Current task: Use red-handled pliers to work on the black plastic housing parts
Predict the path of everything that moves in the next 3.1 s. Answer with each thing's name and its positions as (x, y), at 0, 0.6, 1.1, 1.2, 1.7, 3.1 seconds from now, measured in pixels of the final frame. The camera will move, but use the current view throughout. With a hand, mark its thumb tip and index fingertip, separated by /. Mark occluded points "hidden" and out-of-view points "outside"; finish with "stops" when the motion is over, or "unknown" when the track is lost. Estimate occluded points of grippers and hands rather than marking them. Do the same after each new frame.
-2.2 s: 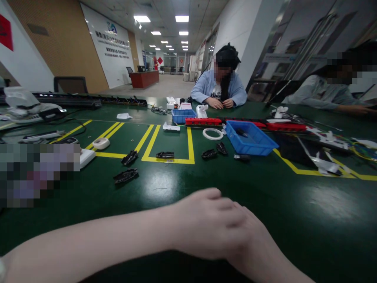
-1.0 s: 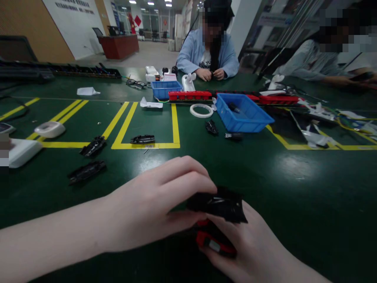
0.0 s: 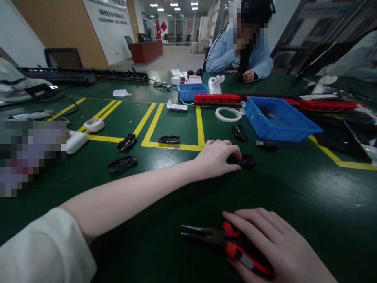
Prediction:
red-handled needle-nose pliers: (226, 239) (222, 237) (217, 233) stops
black plastic housing: (169, 140) (170, 140) (168, 142) (165, 142) (143, 189) (143, 236)
small metal pin: (172, 151) (172, 151) (172, 151) (172, 151) (171, 154) (149, 217)
left hand: (240, 168)/(240, 158) (165, 139)/(169, 137) (162, 146)/(164, 143) (161, 146)/(163, 143) (127, 201)/(138, 200) (133, 249)/(143, 242)
right hand: (238, 252)/(222, 215) (235, 247)/(219, 212) (213, 197)/(200, 189) (197, 172)/(188, 169) (177, 151)/(176, 154) (153, 214)/(150, 226)

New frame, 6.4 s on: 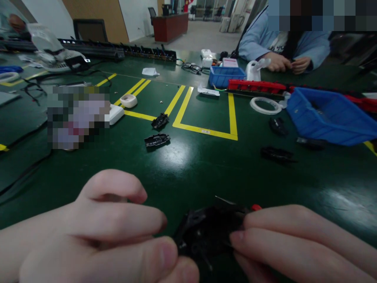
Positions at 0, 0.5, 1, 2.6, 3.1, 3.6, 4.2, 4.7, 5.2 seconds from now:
red-handled needle-nose pliers: (250, 211) (250, 211) (250, 211) (250, 211) (250, 211) (250, 212) (249, 187) (241, 195) (239, 196)
black plastic housing: hidden hidden (212, 244) (203, 179) (202, 179) (202, 179) (204, 179) (203, 180) (203, 185)

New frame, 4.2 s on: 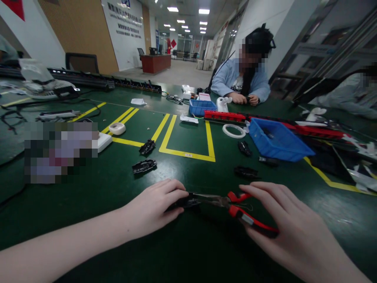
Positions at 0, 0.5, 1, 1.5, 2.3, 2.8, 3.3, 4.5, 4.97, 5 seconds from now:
red-handled needle-nose pliers: (230, 204) (225, 215) (223, 216) (221, 217) (226, 221) stops
black plastic housing: (187, 201) (186, 202) (187, 207) (187, 208) (187, 209) (189, 207) (190, 208) (186, 208) (185, 212) (185, 213)
left hand: (180, 208)/(191, 199) (185, 216)/(187, 207) (189, 220)/(203, 200) (189, 221)/(195, 209) (186, 223)/(193, 214) (186, 218)/(194, 211) (187, 220)/(194, 212) (188, 225)/(190, 204) (189, 232)/(177, 211) (189, 232)/(175, 213)
right hand: (250, 216)/(242, 188) (236, 224)/(235, 198) (236, 224)/(236, 201) (232, 229)/(232, 203) (239, 230)/(236, 205) (239, 229)/(235, 202) (235, 231)/(232, 205) (232, 231)/(229, 211) stops

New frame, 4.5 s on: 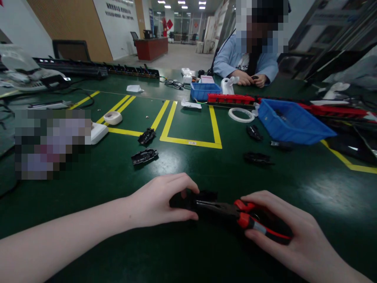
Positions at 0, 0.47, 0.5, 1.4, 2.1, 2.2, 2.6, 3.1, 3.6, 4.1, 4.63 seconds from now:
red-handled needle-nose pliers: (237, 212) (240, 213) (241, 213) (243, 220) (240, 222) (241, 222) (240, 222) (234, 217) (233, 214) (235, 213) (237, 212)
black plastic housing: (193, 200) (192, 205) (192, 205) (192, 210) (191, 210) (192, 210) (192, 210) (195, 207) (200, 202) (201, 202) (197, 203)
left hand: (196, 218)/(197, 195) (198, 226)/(183, 204) (198, 226)/(180, 206) (198, 228)/(191, 203) (199, 227)/(191, 204) (199, 226)/(192, 204) (199, 227)/(193, 204) (196, 215)/(197, 202) (191, 211)/(197, 206) (192, 210)/(197, 205) (191, 210)/(200, 201)
right hand: (246, 223)/(241, 202) (248, 223)/(242, 203) (248, 224)/(243, 203) (249, 228)/(246, 206) (249, 234)/(243, 209) (249, 233)/(244, 208) (248, 232)/(243, 208) (243, 230)/(238, 205) (244, 227)/(239, 203) (246, 224)/(242, 197) (248, 223)/(244, 197)

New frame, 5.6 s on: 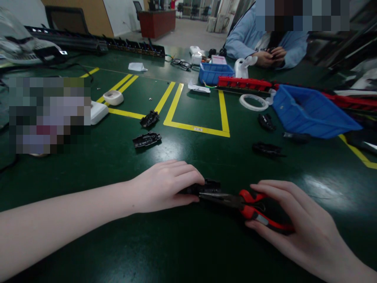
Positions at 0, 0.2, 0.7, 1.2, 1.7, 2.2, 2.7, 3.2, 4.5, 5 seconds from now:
left hand: (196, 196)/(203, 187) (196, 199)/(199, 187) (197, 207)/(198, 192) (198, 211)/(198, 193) (196, 207)/(199, 194) (195, 202)/(200, 193) (196, 201)/(201, 192) (197, 204)/(202, 192) stops

